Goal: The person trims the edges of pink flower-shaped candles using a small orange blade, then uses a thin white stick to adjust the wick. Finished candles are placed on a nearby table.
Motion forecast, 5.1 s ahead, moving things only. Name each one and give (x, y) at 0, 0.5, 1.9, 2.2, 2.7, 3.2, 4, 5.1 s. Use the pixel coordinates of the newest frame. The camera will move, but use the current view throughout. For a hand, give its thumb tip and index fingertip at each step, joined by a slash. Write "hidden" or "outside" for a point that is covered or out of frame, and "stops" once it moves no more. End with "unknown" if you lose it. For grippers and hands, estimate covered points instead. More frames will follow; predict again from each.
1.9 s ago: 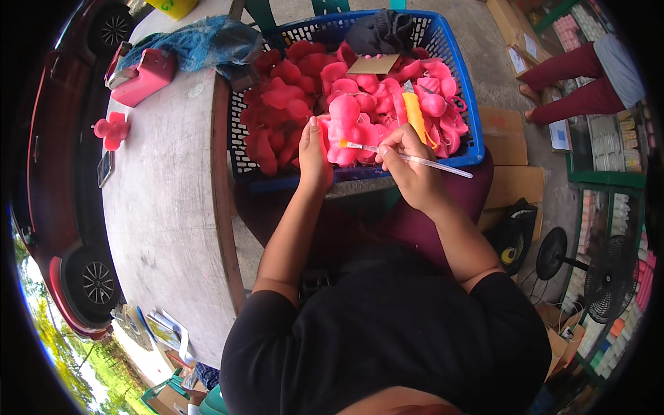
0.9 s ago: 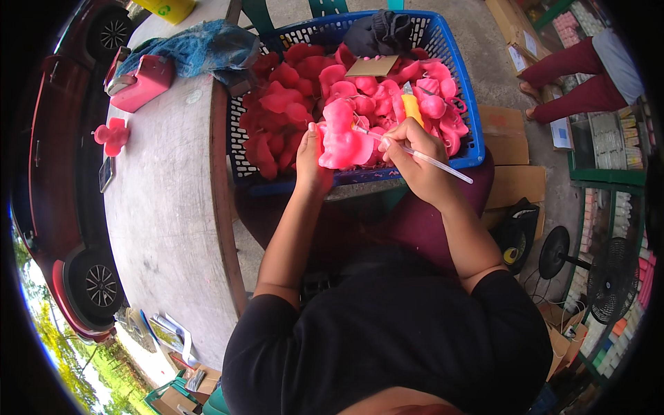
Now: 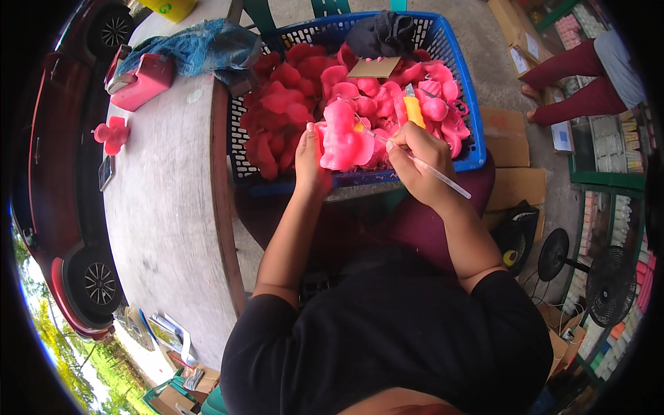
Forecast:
pink angel-shaped candle: (343, 138) (347, 154) (352, 134) (354, 143) (325, 125) (353, 150) (341, 123) (329, 134)
thin clear-handled paintbrush: (413, 159) (442, 131) (425, 144) (411, 144) (396, 184) (400, 156) (397, 179) (403, 162)
left hand: (309, 123)/(329, 124) (313, 122)/(333, 133) (310, 125)/(332, 127) (334, 125)/(361, 127) (336, 127)/(326, 125) (340, 131)/(369, 133) (312, 100)/(344, 95) (294, 111)/(331, 96)
right hand: (393, 144)/(402, 147) (423, 121)/(423, 132) (409, 128)/(407, 128) (386, 141)/(388, 131) (376, 165)/(378, 152) (385, 153)/(376, 137) (373, 165)/(367, 156) (376, 160)/(373, 155)

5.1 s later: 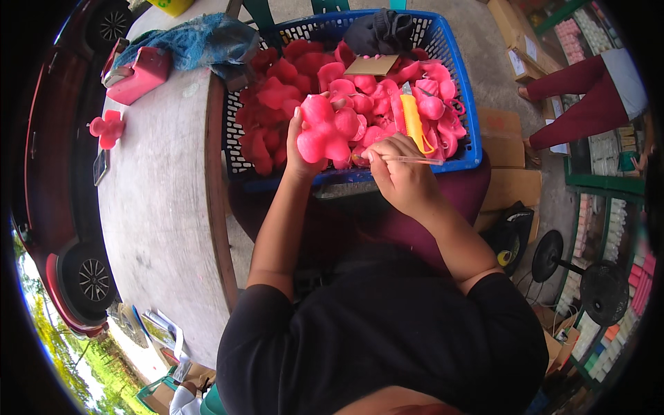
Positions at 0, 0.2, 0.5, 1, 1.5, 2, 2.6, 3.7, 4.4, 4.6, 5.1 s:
pink angel-shaped candle: (326, 130) (323, 124) (321, 123) (318, 122) (338, 136) (339, 135) (328, 130) (370, 157) (380, 158) (375, 151) (360, 151)
thin clear-handled paintbrush: (399, 159) (395, 165) (381, 178) (383, 180) (411, 147) (435, 126) (441, 134) (459, 126) (457, 122) (477, 126) (423, 184)
left hand: (291, 106)/(328, 92) (289, 101)/(327, 88) (289, 104)/(324, 91) (289, 109)/(321, 89) (310, 106)/(352, 99) (308, 105)/(349, 97) (300, 105)/(342, 94) (373, 162)/(379, 127) (382, 179)/(381, 110) (372, 157)/(367, 101) (331, 111)/(360, 95)
right hand: (373, 156)/(369, 151) (373, 155)/(371, 148) (364, 164)/(362, 157) (363, 165)/(363, 156) (375, 135)/(377, 132) (404, 119)/(402, 118) (416, 123)/(414, 118) (444, 120)/(431, 126) (447, 116)/(433, 123) (452, 117)/(440, 122) (386, 163)/(392, 155)

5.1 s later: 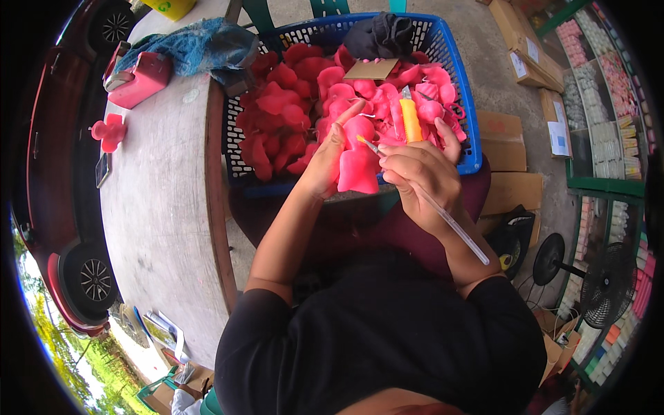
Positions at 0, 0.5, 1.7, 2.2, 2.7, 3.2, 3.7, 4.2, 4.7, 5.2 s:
pink angel-shaped candle: (358, 158) (339, 149) (333, 122) (328, 124) (325, 128) (330, 134) (346, 152) (376, 147) (282, 87) (127, 125)
thin clear-handled paintbrush: (419, 192) (431, 169) (393, 179) (387, 184) (407, 163) (416, 161) (434, 143) (401, 141) (374, 116) (306, 142)
left hand: (329, 119)/(358, 101) (303, 113)/(348, 97) (292, 108)/(326, 101) (291, 115)/(323, 104) (310, 113)/(324, 106) (297, 106)/(330, 96) (327, 121)/(352, 113) (370, 138)/(365, 104) (287, 80)/(251, 56) (116, 112)/(106, 128)
right hand: (382, 171)/(388, 163) (387, 164)/(390, 159) (364, 169)/(368, 162) (360, 169)/(363, 162) (383, 151)/(381, 147) (385, 152)/(380, 152) (407, 137)/(401, 138) (386, 132)/(381, 107) (349, 107)/(333, 98) (284, 146)/(274, 145)

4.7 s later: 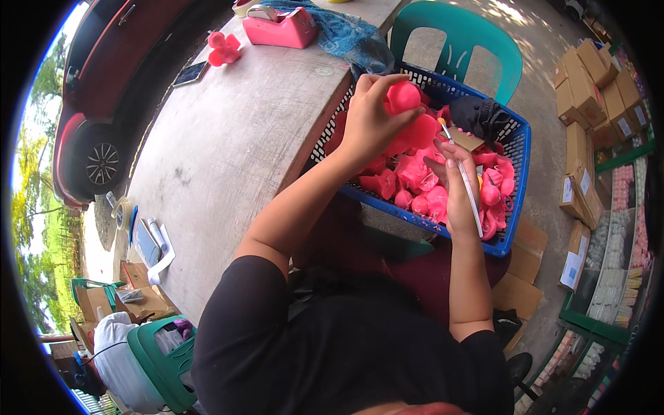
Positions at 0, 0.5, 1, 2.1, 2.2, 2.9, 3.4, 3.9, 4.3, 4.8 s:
pink angel-shaped candle: (410, 114) (241, 55) (239, 50) stops
thin clear-handled paintbrush: (462, 172) (398, 163) (405, 168) (364, 45) (362, 51) (356, 85) (510, 187) (500, 194) (500, 194) (496, 206)
blue towel: (348, 37) (348, 37) (348, 37) (326, 18) (328, 18) (337, 27) (349, 42) stops
pink angel-shaped candle with untrimmed edges: (379, 183) (379, 183) (379, 183) (379, 183) (379, 183) (379, 183) (379, 183) (379, 183) (401, 177) (407, 173)
left hand: (418, 111)/(402, 77) (243, 37)/(221, 44) (247, 44)/(216, 36) (345, 23)/(351, 15) (354, 28)/(356, 22) (357, 58)/(349, 40) (436, 97)/(429, 72) (426, 172)/(426, 147) (419, 181)/(427, 166) (414, 183)/(416, 152)
right hand: (449, 157)/(440, 144) (382, 157)/(373, 152) (391, 165)/(384, 160) (350, 42)/(353, 34) (352, 45)/(359, 36) (355, 70)/(370, 59) (509, 186)/(503, 177) (494, 207)/(499, 193) (498, 212)/(504, 202) (499, 208)/(507, 199)

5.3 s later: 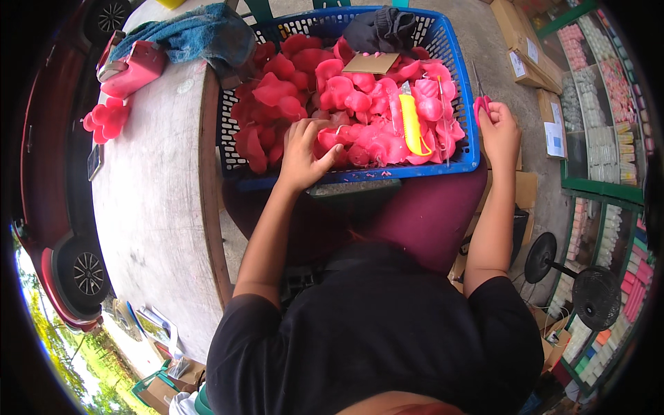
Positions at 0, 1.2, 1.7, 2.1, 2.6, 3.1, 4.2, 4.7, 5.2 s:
pink angel-shaped candle with untrimmed edges: (330, 143) (334, 135) (340, 138) (320, 131) (324, 131) (336, 144) (342, 149) stops
pink-handled scissors: (480, 98) (368, 154) (373, 154) (384, 165) (364, 178) (364, 169) (366, 168) (371, 171) (376, 167)
left hand: (336, 145)/(331, 126) (348, 138)/(341, 130) (349, 144)/(340, 122) (297, 107)/(312, 110) (296, 120)/(316, 118) (306, 122)/(325, 125) (317, 128)/(337, 133) stops
right hand: (476, 109)/(480, 109) (376, 151)/(370, 171) (378, 153)/(379, 171) (378, 176)/(390, 171) (370, 197)/(384, 181) (367, 184)/(384, 168) (372, 185)/(387, 170) (369, 188)/(391, 170) (375, 184)/(393, 171)

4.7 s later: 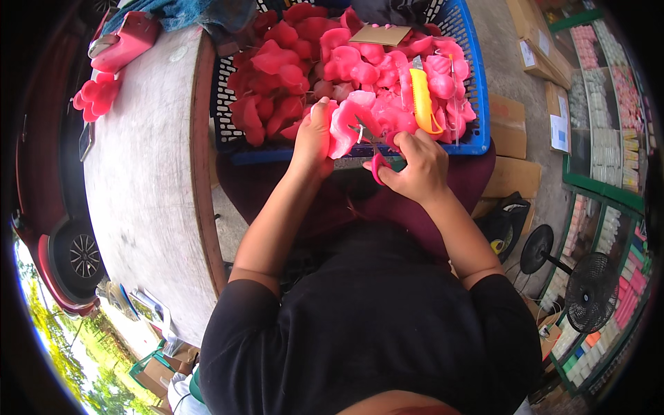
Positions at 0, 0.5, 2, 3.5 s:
pink angel-shaped candle with untrimmed edges: (351, 122) (346, 120) (339, 115) (343, 112)
yellow-orange utility knife: (421, 96) (421, 96) (421, 96) (457, 100)
left hand: (323, 97)/(340, 102) (319, 96)/(340, 104) (315, 94)/(331, 87) (314, 100)/(330, 88)
right hand: (374, 165)/(399, 147) (380, 161)/(400, 148) (438, 96)/(446, 90) (443, 100)/(449, 80)

